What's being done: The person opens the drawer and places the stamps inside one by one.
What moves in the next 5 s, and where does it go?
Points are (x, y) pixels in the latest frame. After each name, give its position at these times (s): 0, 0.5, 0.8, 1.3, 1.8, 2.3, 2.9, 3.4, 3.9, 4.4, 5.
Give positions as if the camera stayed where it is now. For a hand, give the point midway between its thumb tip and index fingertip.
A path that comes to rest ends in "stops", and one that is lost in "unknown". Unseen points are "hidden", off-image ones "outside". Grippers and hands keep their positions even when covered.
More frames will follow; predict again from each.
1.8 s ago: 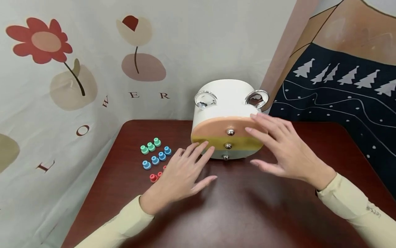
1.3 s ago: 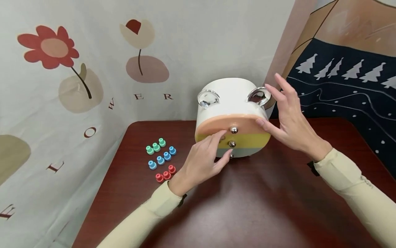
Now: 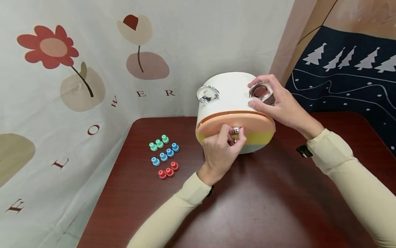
peach drawer with silver knob: (236, 124) (237, 134) (237, 137) (238, 140) stops
red stamp: (174, 166) (174, 166) (174, 166) (174, 166) (174, 166) (174, 166) (174, 166) (174, 166) (174, 166) (175, 166) (172, 156)
left hand: (231, 134) (231, 151) (232, 157) (233, 163) (234, 167) (220, 175) (185, 170) (170, 167) (167, 167) (168, 167) (166, 156)
right hand: (247, 93) (245, 96) (243, 104) (245, 106) (254, 122) (255, 127) stops

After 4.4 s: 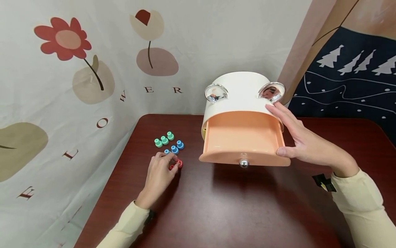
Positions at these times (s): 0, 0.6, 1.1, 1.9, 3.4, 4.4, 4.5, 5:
red stamp: (179, 163) (177, 153) (186, 142) (208, 134) (220, 132) stops
left hand: (172, 164) (171, 153) (179, 142) (202, 131) (202, 134) (174, 152) (173, 153) (169, 163)

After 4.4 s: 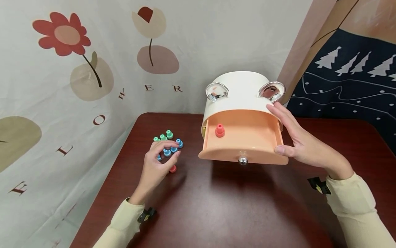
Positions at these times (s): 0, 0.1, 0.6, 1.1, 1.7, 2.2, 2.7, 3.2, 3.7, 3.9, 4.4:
red stamp: (173, 169) (173, 169) (173, 169) (173, 169) (173, 169) (173, 164) (175, 156) (183, 145) (198, 135) (208, 134) (227, 132)
left hand: (174, 150) (173, 151) (167, 161) (165, 168) (166, 169) (164, 163) (167, 156) (175, 143) (189, 133) (199, 131) (219, 130)

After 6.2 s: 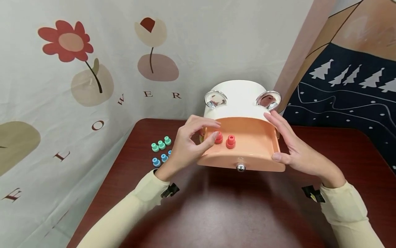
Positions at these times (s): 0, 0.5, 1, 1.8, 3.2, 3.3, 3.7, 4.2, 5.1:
red stamp: (165, 178) (165, 178) (165, 178) hidden (165, 179) (167, 179) (170, 174) (175, 161) (201, 142)
left hand: (213, 132) (192, 131) (169, 148) (159, 166) (159, 179) (160, 179) (163, 174) (168, 160) (193, 140)

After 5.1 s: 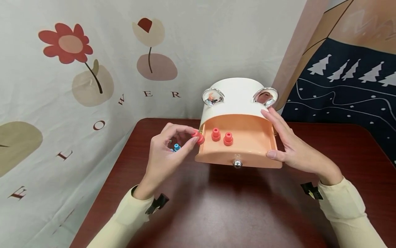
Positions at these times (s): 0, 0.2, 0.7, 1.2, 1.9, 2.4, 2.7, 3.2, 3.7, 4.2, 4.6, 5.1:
peach drawer with silver knob: (238, 144) (238, 144) (238, 144) (238, 144) (238, 144) (238, 144) (238, 144) (238, 144) (238, 144) (239, 142) (239, 137) (238, 133)
red stamp: (199, 138) (206, 137) (216, 137) (221, 141) stops
left hand: (191, 137) (198, 135) (208, 137) (213, 142) (212, 141) (203, 143) (203, 154) (223, 174) (230, 169) (233, 164) (234, 154) (234, 144)

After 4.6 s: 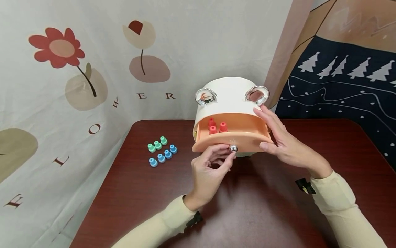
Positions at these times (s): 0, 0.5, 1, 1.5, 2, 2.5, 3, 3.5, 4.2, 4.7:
peach drawer with silver knob: (233, 136) (232, 132) (231, 127) (231, 124) stops
yellow drawer with silver knob: hidden (237, 141) (237, 141) (237, 141) (237, 141) (237, 141) (238, 138) (237, 138) (238, 148) (239, 157)
left hand: (228, 152) (228, 143) (228, 135) (227, 131) (224, 133) (226, 144) (227, 143) (228, 145) (229, 158) (229, 172)
right hand: (251, 127) (253, 117) (256, 107) (254, 99) (253, 100) (251, 103) (250, 107) stops

